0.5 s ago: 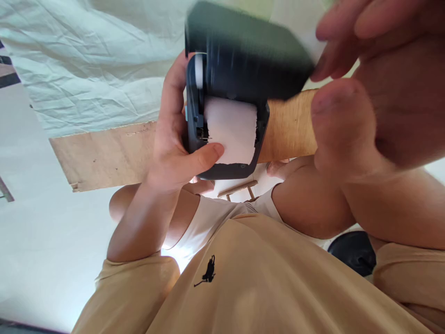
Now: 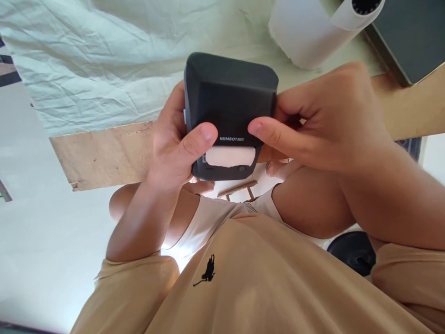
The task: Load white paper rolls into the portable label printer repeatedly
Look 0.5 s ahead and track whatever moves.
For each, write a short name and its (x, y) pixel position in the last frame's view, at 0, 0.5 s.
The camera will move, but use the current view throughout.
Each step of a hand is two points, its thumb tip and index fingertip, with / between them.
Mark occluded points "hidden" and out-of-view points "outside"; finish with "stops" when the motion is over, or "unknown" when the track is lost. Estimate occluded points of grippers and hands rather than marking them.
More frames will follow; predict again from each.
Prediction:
left hand: (232, 135)/(218, 95) (225, 121)/(219, 91)
right hand: (241, 119)/(289, 142) (229, 126)/(285, 141)

